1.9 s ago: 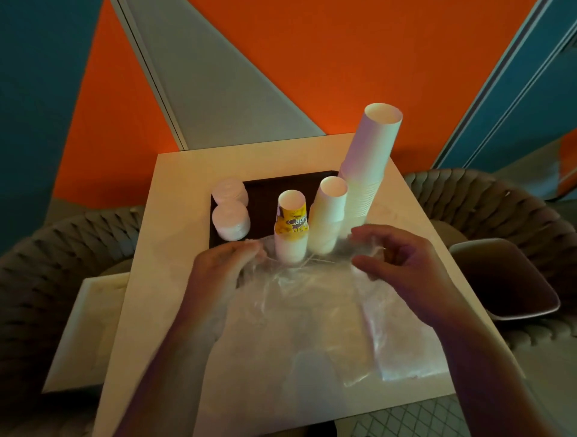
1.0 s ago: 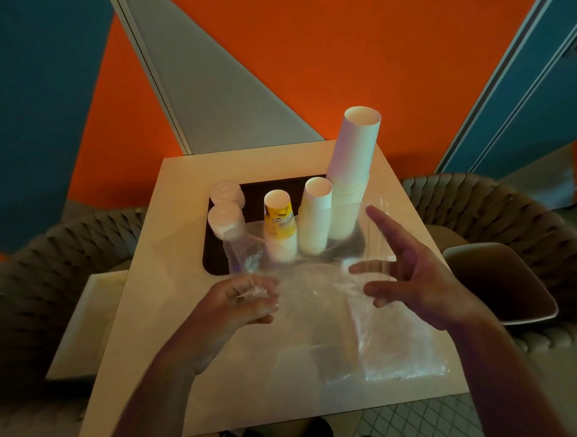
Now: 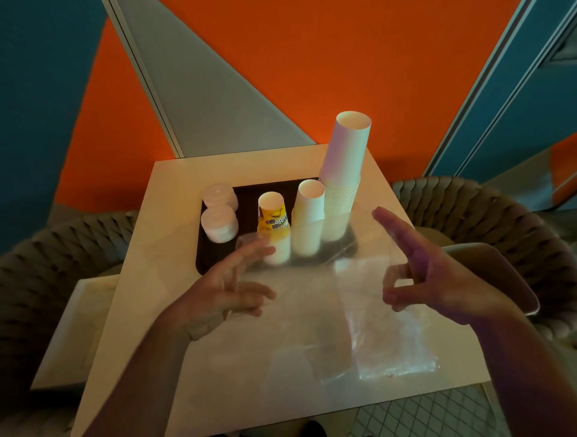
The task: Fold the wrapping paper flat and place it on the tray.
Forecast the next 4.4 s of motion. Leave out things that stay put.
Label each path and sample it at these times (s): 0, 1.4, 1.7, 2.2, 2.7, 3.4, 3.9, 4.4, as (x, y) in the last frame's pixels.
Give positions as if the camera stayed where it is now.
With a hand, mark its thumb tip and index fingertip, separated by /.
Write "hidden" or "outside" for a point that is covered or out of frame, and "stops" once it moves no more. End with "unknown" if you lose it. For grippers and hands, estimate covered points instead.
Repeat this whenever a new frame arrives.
clear plastic wrapping sheet: (320, 284) (329, 305) (356, 325) (377, 316) (373, 317) stops
left hand: (267, 303)/(272, 242) (315, 323)/(280, 255) (324, 295)/(318, 267) (356, 295)/(353, 267) (357, 303)/(351, 272) (355, 303)/(351, 275) (400, 325)/(412, 314) (378, 298)/(382, 282)
right hand: (386, 304)/(381, 209) (362, 284)/(349, 277) (393, 286)/(375, 282) (410, 287)/(406, 276) (367, 314)/(375, 289) (363, 321)/(378, 297) (356, 327)/(373, 303) (356, 337)/(371, 308)

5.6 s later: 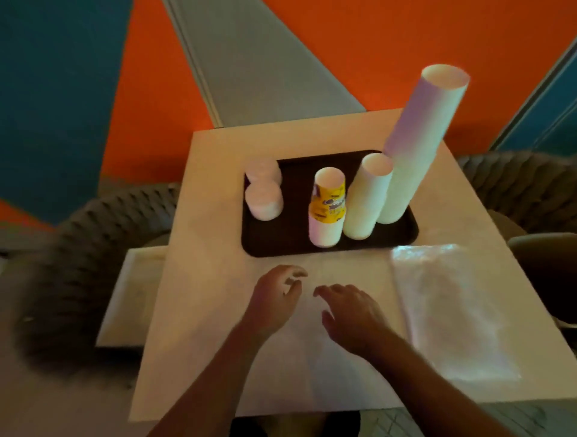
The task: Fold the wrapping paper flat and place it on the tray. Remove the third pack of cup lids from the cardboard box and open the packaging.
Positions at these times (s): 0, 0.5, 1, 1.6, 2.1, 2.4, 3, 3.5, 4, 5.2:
pack of cup lids in plastic sleeve: hidden hidden (152, 269) (161, 273) (161, 272) (159, 272) (150, 266) (114, 245) (152, 248) (322, 245)
left hand: (296, 283)/(307, 273) (149, 274)/(155, 269) (165, 270)/(164, 260) (192, 268)/(186, 259) (194, 265)/(184, 262) (193, 266)/(183, 264) (161, 264)/(162, 253) (109, 260)/(107, 233) (119, 256)/(141, 233) (293, 338)/(283, 338)
right hand: (321, 306)/(311, 284) (184, 284)/(184, 260) (171, 292)/(177, 254) (169, 290)/(176, 253) (169, 291)/(175, 253) (169, 290)/(175, 253) (170, 293)/(175, 255) (103, 254)/(142, 248) (155, 255)/(162, 238) (358, 224)/(301, 217)

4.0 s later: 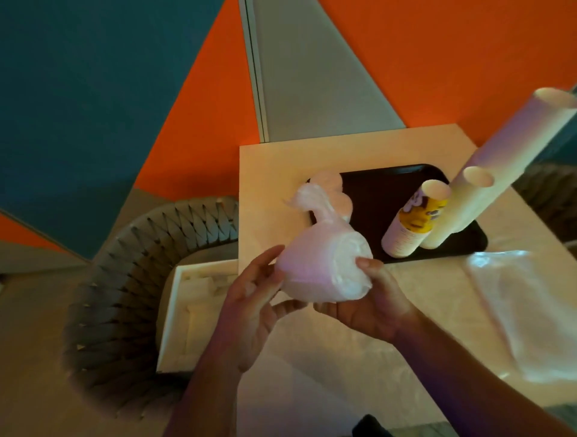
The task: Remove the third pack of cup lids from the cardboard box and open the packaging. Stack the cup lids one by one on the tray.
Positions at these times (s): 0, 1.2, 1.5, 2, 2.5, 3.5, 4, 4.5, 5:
pack of cup lids in plastic sleeve: (323, 261) (556, 252) (521, 246) (459, 213) (442, 202) (460, 181) (440, 205) (407, 222) (394, 231)
paper cup stack with yellow printed top cup: (415, 219) (415, 219) (415, 219) (415, 219) (415, 219) (415, 219) (415, 219) (412, 224) (413, 197)
left hand: (285, 270)/(287, 246) (524, 345)/(501, 345) (465, 261)/(468, 275) (446, 264)/(402, 256) (407, 278)/(390, 291) (429, 256)/(412, 231) (471, 217)/(407, 165) (417, 221)/(378, 194) (406, 235)/(362, 205)
right hand: (351, 267)/(311, 250) outside/(508, 226) (568, 231)/(499, 232) (474, 207)/(442, 211) (461, 183)/(405, 185) (474, 174)/(429, 174) (443, 203)/(408, 189) (423, 210)/(415, 181) (422, 180)/(409, 161)

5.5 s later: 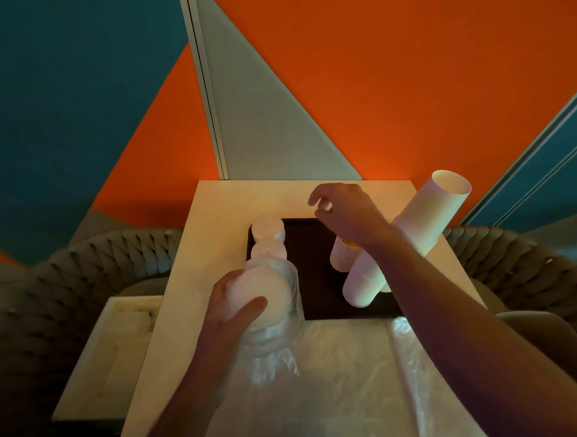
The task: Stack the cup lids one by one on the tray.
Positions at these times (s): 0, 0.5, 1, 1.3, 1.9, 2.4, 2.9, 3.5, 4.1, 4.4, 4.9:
pack of cup lids in plastic sleeve: (263, 299) (252, 307) (223, 328) (198, 326) (185, 342) (222, 330) (223, 315) (236, 310) (263, 314) (277, 312) (264, 311)
translucent plastic cup lid: hidden hidden (235, 306) (282, 265) (298, 294) stops
translucent plastic cup lid: hidden hidden hidden hidden hidden hidden hidden hidden hidden (292, 295) (327, 299)
left hand: (269, 304)/(248, 266) (262, 312)/(240, 271) (232, 315)/(217, 288) (198, 324)/(190, 292) (192, 332)/(180, 301) (233, 326)/(199, 279) (219, 332)/(216, 271) (243, 299)/(224, 268) (276, 307)/(250, 274) (286, 301)/(264, 270) (271, 295)/(252, 274)
right hand: (320, 211)/(309, 202) (272, 276)/(268, 275) (248, 304)/(244, 288) (294, 266)/(288, 261) (293, 296)/(301, 286) (265, 308)/(254, 309) (278, 343)/(251, 312) (301, 307)/(285, 300) (297, 289)/(298, 291) (294, 301)/(295, 284) (334, 295)/(326, 294)

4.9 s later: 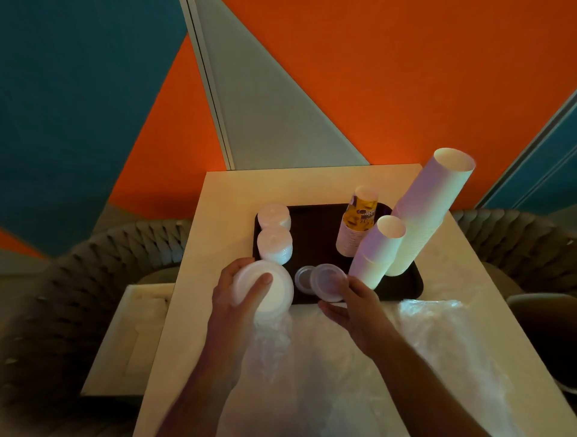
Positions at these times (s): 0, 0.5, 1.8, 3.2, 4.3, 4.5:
pack of cup lids in plastic sleeve: (263, 290) (240, 303) (264, 297) (223, 305) (255, 302) (260, 305)
translucent plastic cup lid: (329, 282) (308, 275) hidden hidden hidden hidden
translucent plastic cup lid: hidden hidden hidden (306, 279) (281, 287) (281, 287)
left hand: (270, 276)/(251, 256) (248, 284)/(228, 272) (273, 281)/(255, 261) (228, 299)/(216, 277) (262, 288)/(249, 268) (265, 294)/(256, 269)
right hand: (336, 277)/(328, 277) (309, 286)/(306, 276) (285, 274)/(285, 274) (305, 297)/(309, 281) (275, 274)/(272, 266) (279, 279)/(278, 280)

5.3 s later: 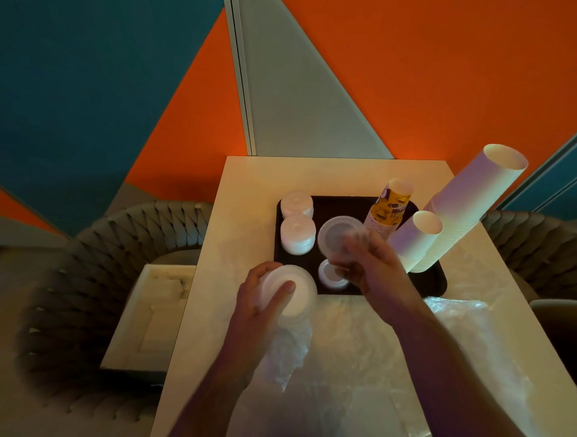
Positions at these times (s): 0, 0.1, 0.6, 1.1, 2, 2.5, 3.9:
pack of cup lids in plastic sleeve: (288, 294) (282, 292) (259, 295) (259, 286) (268, 274) (282, 285) (259, 295)
translucent plastic cup lid: (343, 239) (344, 232) (331, 270) (330, 266) (330, 266) hidden hidden
left hand: (292, 287)/(279, 265) (288, 285)/(273, 264) (261, 288)/(250, 267) (262, 272)/(246, 257) (261, 254)/(248, 240) (288, 277)/(271, 249) (270, 285)/(252, 260)
right hand: (347, 238)/(338, 233) (353, 232)/(342, 225) (328, 291)/(332, 272) (312, 267)/(315, 263) (297, 298)/(291, 296) (310, 264)/(309, 265) (329, 287)/(332, 269)

